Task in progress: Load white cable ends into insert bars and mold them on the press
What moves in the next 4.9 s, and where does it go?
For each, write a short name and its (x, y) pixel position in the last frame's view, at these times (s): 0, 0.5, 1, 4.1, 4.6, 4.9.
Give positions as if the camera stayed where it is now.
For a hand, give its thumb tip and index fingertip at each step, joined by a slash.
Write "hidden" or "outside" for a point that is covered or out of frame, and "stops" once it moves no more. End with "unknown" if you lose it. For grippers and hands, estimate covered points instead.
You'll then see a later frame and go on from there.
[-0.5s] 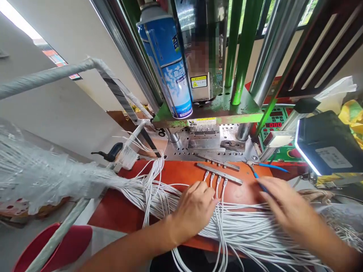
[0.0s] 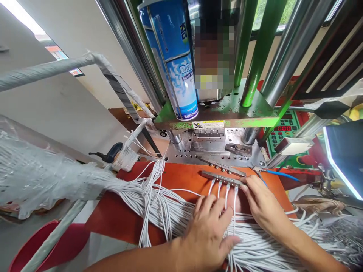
bunch of four white cables: (223, 194) (213, 145) (215, 149) (216, 157) stops
left hand: (243, 245)/(234, 218) (219, 149)/(216, 157) (209, 146)/(214, 138) unknown

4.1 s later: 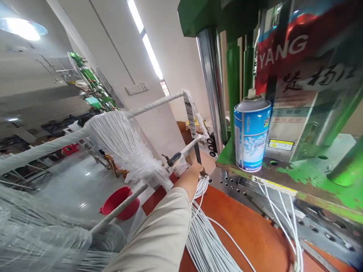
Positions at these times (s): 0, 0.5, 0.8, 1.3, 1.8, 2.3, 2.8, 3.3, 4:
metal insert bar: (320, 259) (320, 259) (320, 259) (320, 259) (301, 243) (288, 232) (288, 239) (289, 243) (288, 236)
bunch of four white cables: hidden hidden outside outside outside (277, 254) (276, 254) (278, 257) (277, 252)

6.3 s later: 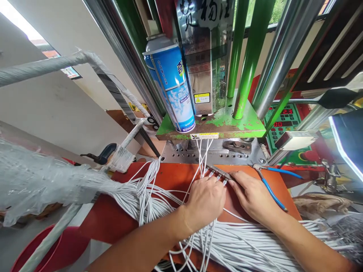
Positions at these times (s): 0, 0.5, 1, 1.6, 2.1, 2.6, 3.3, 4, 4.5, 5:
metal insert bar: hidden hidden hidden hidden (210, 132) (213, 144) (220, 168) (226, 168) stops
bunch of four white cables: (203, 151) (204, 154) (205, 156) (201, 156) (202, 147) (202, 141) (207, 185) (204, 199) (219, 220) hidden
left hand: (223, 188)/(220, 193) (204, 147)/(202, 144) (213, 145)/(212, 144) (211, 142)/(214, 143) (209, 142)/(209, 140) (206, 127)/(204, 135) (208, 195)/(201, 208) (186, 183)/(193, 183) (200, 198)/(208, 198) unknown
right hand: (231, 181)/(229, 182) (231, 181)/(226, 177) (233, 181)/(228, 181) (233, 171)/(228, 165) (214, 123)/(216, 121) (212, 117)/(215, 111) (237, 164)/(236, 167) unknown

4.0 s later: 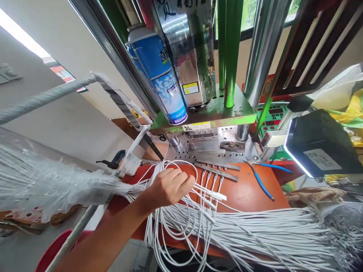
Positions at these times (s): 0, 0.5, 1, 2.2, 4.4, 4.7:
bunch of four white cables: (201, 193) (214, 208) hidden hidden hidden hidden
bunch of four white cables: (212, 184) (212, 184) (212, 184) (211, 149) (193, 151) (193, 151)
left hand: (186, 180)/(192, 180) (199, 192)/(204, 191) unknown

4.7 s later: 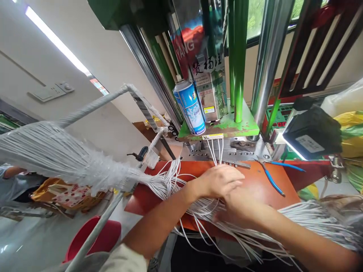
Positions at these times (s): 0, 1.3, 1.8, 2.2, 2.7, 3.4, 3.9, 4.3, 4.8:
metal insert bar: (235, 164) (235, 164) (225, 161) (228, 164) (228, 164) (230, 163) (228, 166) stops
bunch of four white cables: hidden (245, 228) (219, 170) (221, 174) (223, 175) (223, 175) (223, 178) stops

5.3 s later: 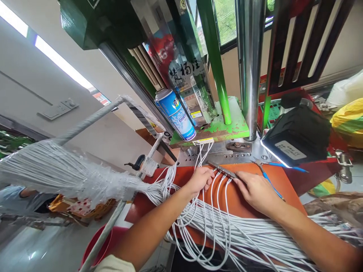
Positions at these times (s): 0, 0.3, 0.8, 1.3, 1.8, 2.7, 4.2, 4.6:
metal insert bar: (223, 170) (223, 171) (219, 174) (219, 174) (218, 175) (213, 171) (221, 179) (221, 179)
bunch of four white cables: (203, 153) (203, 153) (203, 153) (203, 153) (201, 154) (205, 154) (203, 145) (207, 171)
left hand: (215, 170)/(213, 177) (215, 169)/(214, 177) (216, 183)/(215, 189) (228, 193)/(224, 196) (202, 153)/(200, 151) (211, 145)/(213, 149) (202, 137)/(208, 143) (209, 173)/(213, 186)
right hand: (235, 178)/(237, 184) (235, 180)/(237, 186) (233, 183)/(234, 187) (233, 183)/(233, 183) (233, 180)/(232, 181) (233, 179)/(230, 178) (211, 129)/(214, 123) (233, 151)/(234, 154)

